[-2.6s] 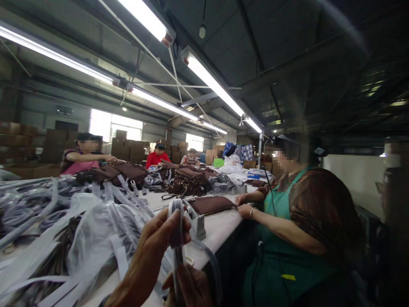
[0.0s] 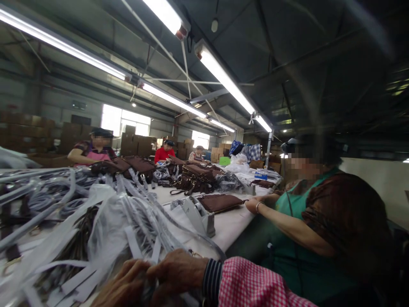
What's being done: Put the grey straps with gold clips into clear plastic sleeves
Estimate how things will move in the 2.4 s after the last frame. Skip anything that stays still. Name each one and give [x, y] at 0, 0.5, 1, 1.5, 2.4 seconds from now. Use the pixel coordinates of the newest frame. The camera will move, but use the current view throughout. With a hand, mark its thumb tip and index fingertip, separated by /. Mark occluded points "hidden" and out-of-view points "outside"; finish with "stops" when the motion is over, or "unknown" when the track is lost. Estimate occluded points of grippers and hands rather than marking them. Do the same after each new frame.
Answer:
grey strap with gold clips in clear sleeve: [152, 280] [144, 287] [146, 276] [144, 267] [129, 214]
right hand: [152, 299]/[153, 285] [157, 286]/[147, 283] [153, 284]/[148, 279] [174, 244]/[171, 235] [195, 250]/[195, 252]

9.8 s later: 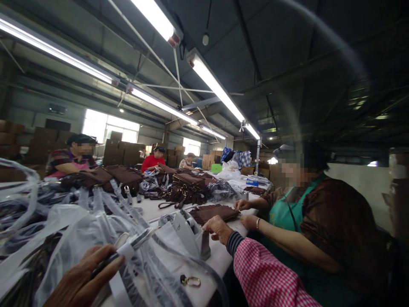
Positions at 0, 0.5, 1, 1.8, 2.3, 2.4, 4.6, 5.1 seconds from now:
grey strap with gold clips in clear sleeve: [125, 253] [133, 263] [135, 269] [134, 275] [134, 289] [138, 302] hidden hidden
grey strap with gold clips in clear sleeve: hidden hidden hidden hidden hidden hidden [147, 285] [182, 295]
white paper strip: [127, 253] [136, 263] [140, 265] [137, 267] [141, 274] [143, 286] hidden hidden
left hand: [114, 262]/[125, 262] [128, 263]/[127, 273] [139, 268]/[129, 288] [138, 266]/[129, 289] [136, 267]/[123, 295] [144, 278]/[130, 305] [141, 233]/[146, 235] unknown
right hand: [201, 218]/[202, 223] [208, 242]/[211, 242] [156, 260]/[164, 267] [142, 265]/[146, 278] [152, 278]/[153, 280] [154, 282]/[143, 276] unknown

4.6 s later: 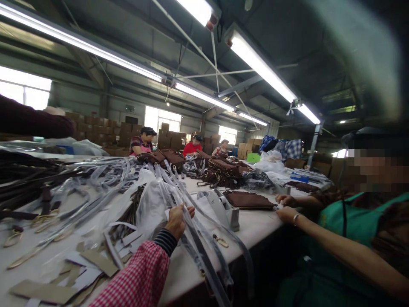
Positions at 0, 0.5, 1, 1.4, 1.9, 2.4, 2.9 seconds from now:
grey strap with gold clips in clear sleeve: [191, 232] [215, 244] [258, 267] [328, 304] [260, 257] [259, 244] [254, 260]

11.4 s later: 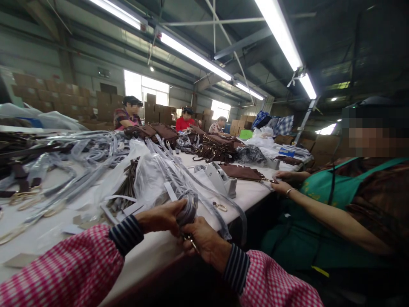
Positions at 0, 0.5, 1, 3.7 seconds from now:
left hand: [178, 233]/[188, 216] [180, 226]/[186, 222] [182, 221]/[192, 213] unknown
right hand: [179, 231]/[178, 229] [195, 229]/[194, 218] [187, 229]/[187, 220] unknown

